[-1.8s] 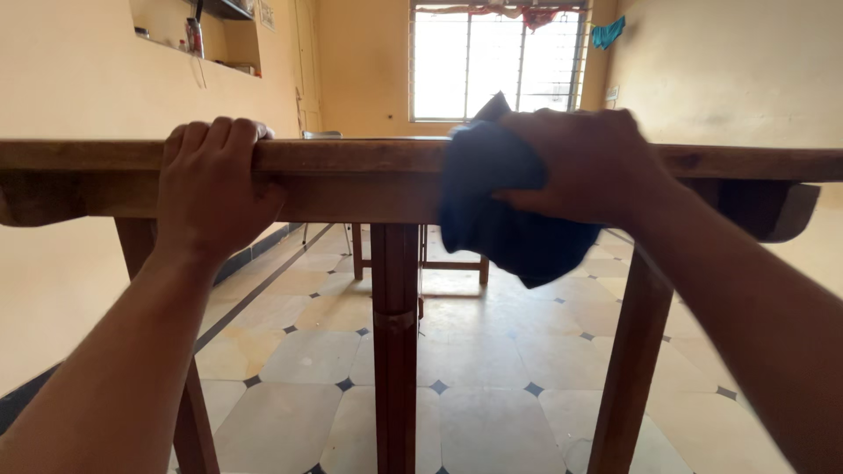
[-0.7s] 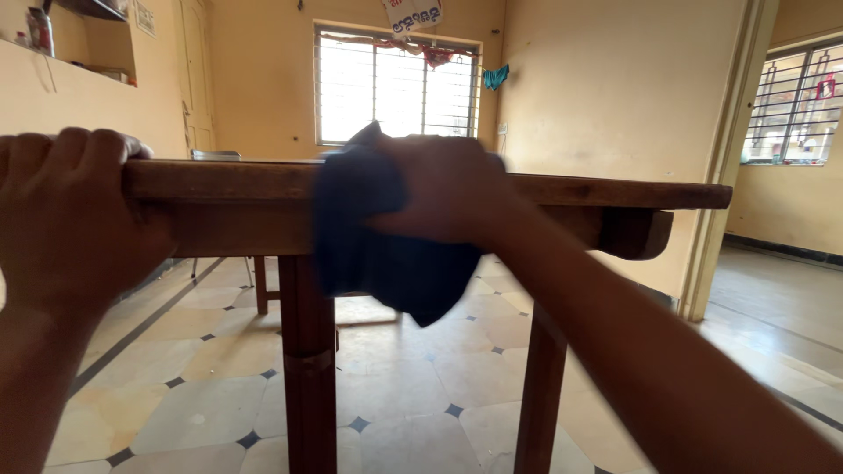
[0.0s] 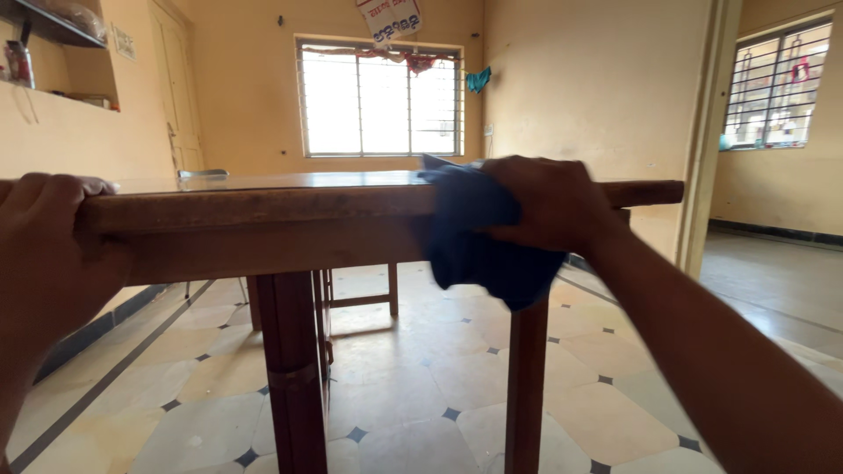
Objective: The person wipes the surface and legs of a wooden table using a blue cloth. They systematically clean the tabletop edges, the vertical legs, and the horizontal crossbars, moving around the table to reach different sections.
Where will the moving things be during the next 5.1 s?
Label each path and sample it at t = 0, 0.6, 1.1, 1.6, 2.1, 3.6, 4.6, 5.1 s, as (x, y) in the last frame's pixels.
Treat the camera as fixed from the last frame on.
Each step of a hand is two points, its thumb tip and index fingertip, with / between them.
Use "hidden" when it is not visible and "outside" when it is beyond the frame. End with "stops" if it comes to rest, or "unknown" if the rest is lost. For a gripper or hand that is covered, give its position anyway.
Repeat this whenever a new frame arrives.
blue cloth: (494, 230) (519, 240) (402, 250) (476, 257) (385, 259) (411, 254) (381, 257) (399, 255)
left hand: (115, 243)/(96, 209) (123, 233)/(107, 196) (135, 229)/(124, 196) (144, 241)/(131, 198) (142, 236)/(139, 208) (80, 239)/outside (103, 253)/(65, 206) (130, 244)/(54, 189)
right hand: (482, 231)/(481, 171) (506, 231)/(517, 175) (375, 243)/(380, 173) (438, 249)/(441, 177) (341, 248)/(356, 184) (359, 248)/(380, 182) (337, 245)/(354, 180) (356, 242)/(357, 174)

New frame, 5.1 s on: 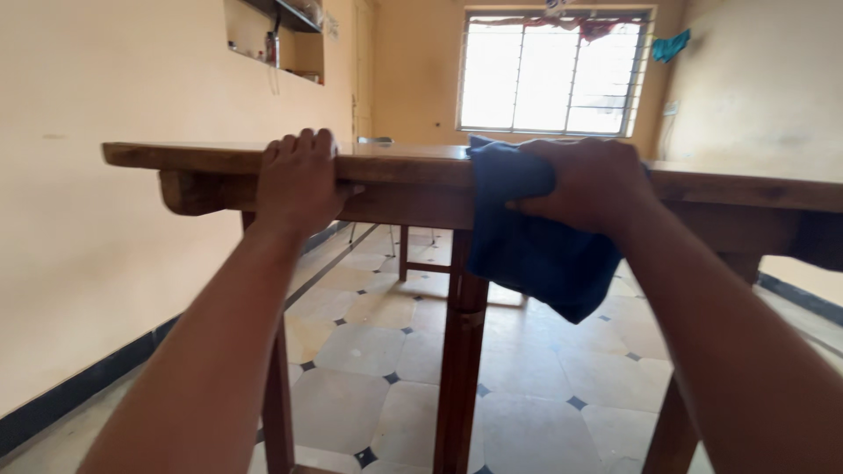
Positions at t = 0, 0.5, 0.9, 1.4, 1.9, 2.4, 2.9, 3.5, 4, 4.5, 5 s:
blue cloth: (547, 228) (552, 238) (548, 225) (568, 232) (491, 224) (393, 222) (572, 237) (397, 227) (450, 227) (413, 229) (382, 222)
left hand: (360, 190)/(328, 148) (350, 197)/(334, 158) (316, 185)/(282, 161) (327, 194)/(302, 161) (315, 184)/(274, 158) (303, 182)/(270, 159) (310, 184)/(270, 157) (314, 185)/(275, 156) (311, 184)/(270, 154) (304, 181)/(264, 153) (211, 144)/(224, 153)
right hand: (513, 211)/(522, 156) (528, 159)/(552, 158) (559, 170)/(587, 176) (568, 168)/(594, 175) (481, 158)/(500, 160) (362, 168)/(395, 161) (562, 157)/(582, 161) (353, 156)/(397, 155) (443, 236)/(423, 133) (378, 217)/(399, 150) (372, 204)/(358, 150)

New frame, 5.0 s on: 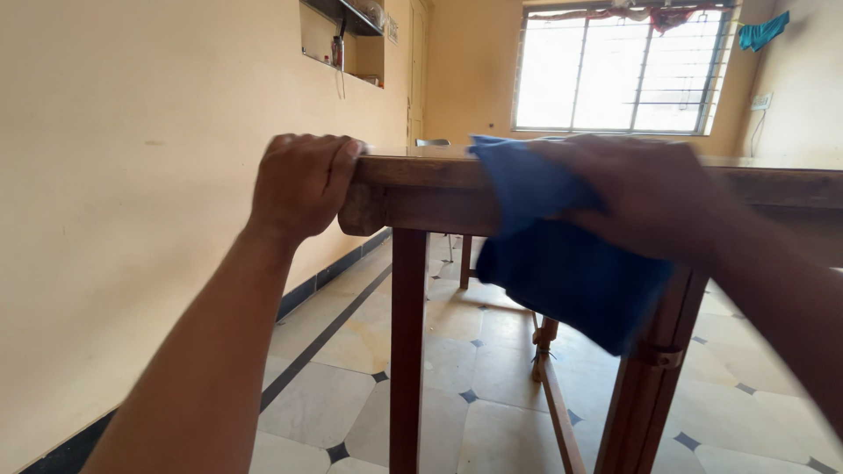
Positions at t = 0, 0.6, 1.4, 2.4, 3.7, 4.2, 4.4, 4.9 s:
blue cloth: (573, 244) (542, 245) (454, 216) (358, 217) (390, 260) (346, 282) (311, 285) (395, 238)
left hand: (350, 145)/(357, 155) (340, 139)/(339, 144) (471, 192)/(483, 153) (384, 187)/(363, 137) (410, 257)/(411, 216) (361, 263)/(379, 235) (336, 279)/(326, 233) (372, 208)/(342, 192)
right hand: (557, 219)/(539, 148) (485, 205)/(521, 149) (582, 115)/(589, 115) (580, 133)/(596, 168) (563, 139)/(594, 173) (579, 142)/(597, 178) (583, 149)/(598, 176) (573, 144)/(595, 177)

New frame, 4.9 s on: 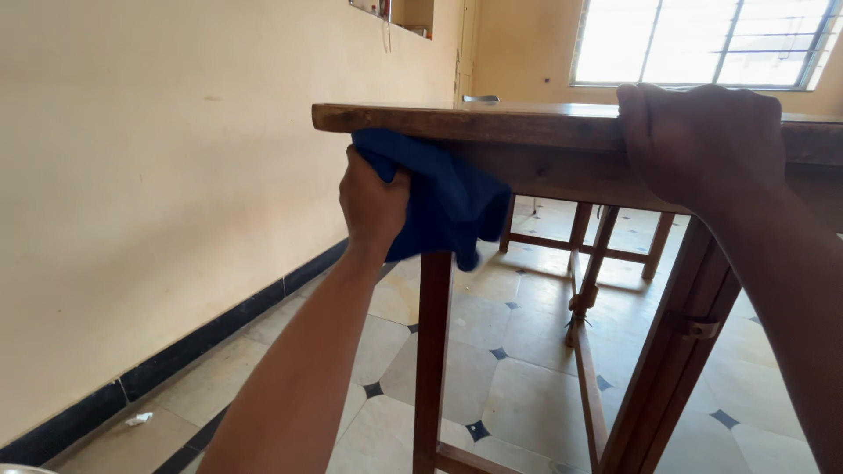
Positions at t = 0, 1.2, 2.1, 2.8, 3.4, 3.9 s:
blue cloth: (428, 198) (440, 233) (440, 283) (434, 235) (446, 282) (443, 289)
left hand: (406, 166)/(377, 149) (452, 227)/(397, 194) (442, 277)/(391, 232) (423, 219)/(388, 184) (447, 274)/(399, 227) (451, 285)/(403, 236)
right hand: (626, 92)/(651, 131) (597, 133)/(627, 102) (532, 308)/(515, 250) (572, 292)/(566, 228) (506, 308)/(508, 254) (474, 316)/(486, 280)

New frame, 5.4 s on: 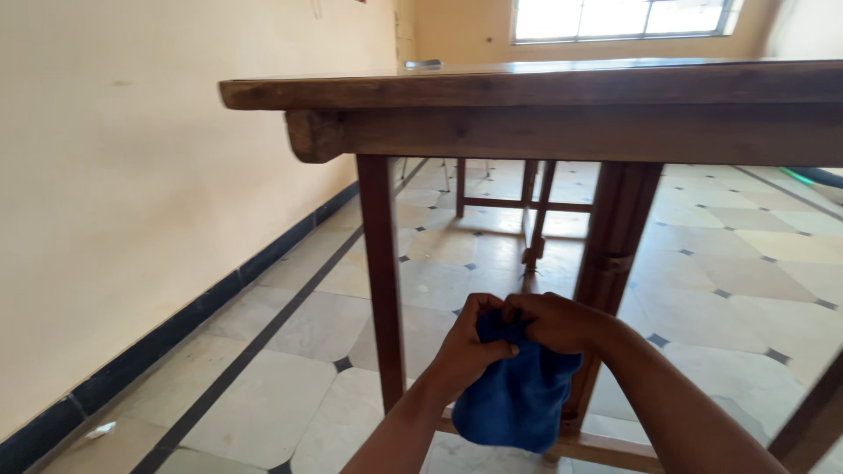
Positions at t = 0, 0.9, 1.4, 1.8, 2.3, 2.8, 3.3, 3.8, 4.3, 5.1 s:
blue cloth: (518, 384) (501, 349) (404, 214) (388, 211) (389, 252) (388, 279) (389, 285) (386, 209) (378, 227) (396, 250)
left hand: (516, 349)/(506, 305) (528, 348)/(512, 297) (336, 242)/(339, 240) (332, 262)/(329, 259) (315, 333)/(317, 321) (310, 348)/(312, 337) (291, 353)/(299, 346) (304, 347)/(322, 325) (340, 356)/(344, 343) (306, 352)/(316, 327)
right hand: (531, 331)/(507, 319) (478, 368)/(504, 333) (376, 268)/(381, 216) (367, 265)/(354, 221) (371, 309)/(359, 262) (371, 335)/(357, 288) (382, 335)/(359, 294) (373, 261)/(351, 211) (361, 288)/(343, 237) (389, 305)/(365, 263)

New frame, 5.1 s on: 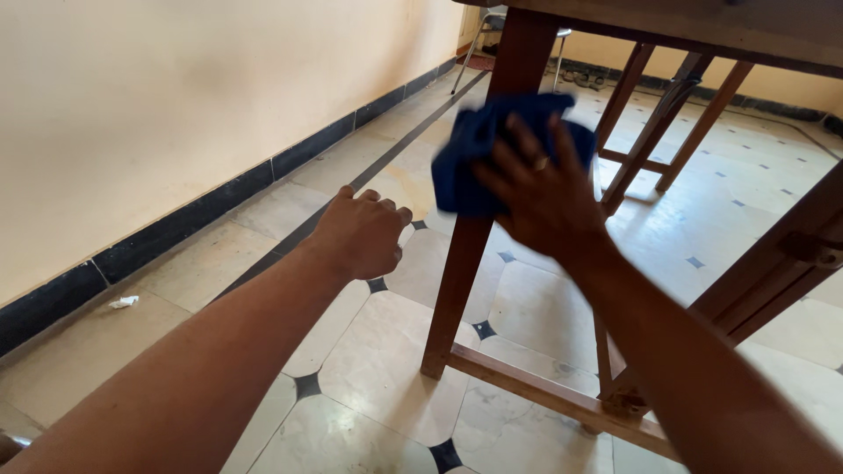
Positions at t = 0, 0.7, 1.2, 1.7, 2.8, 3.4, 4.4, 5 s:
blue cloth: (511, 155) (500, 179) (474, 233) (469, 271) (491, 215) (492, 218) (468, 288) (517, 128)
left hand: (388, 250)/(398, 225) (387, 283)/(404, 268) (377, 303)/(395, 287) (378, 303)/(393, 291) (384, 261)/(415, 193) (371, 254)/(395, 185) (380, 261)/(411, 199) (389, 261)/(414, 193)
right hand: (486, 217)/(472, 164) (470, 237)/(463, 178) (450, 282)/(447, 239) (448, 308)/(442, 276) (472, 264)/(465, 218) (460, 265)/(459, 217) (459, 320)/(448, 291) (474, 190)/(475, 118)

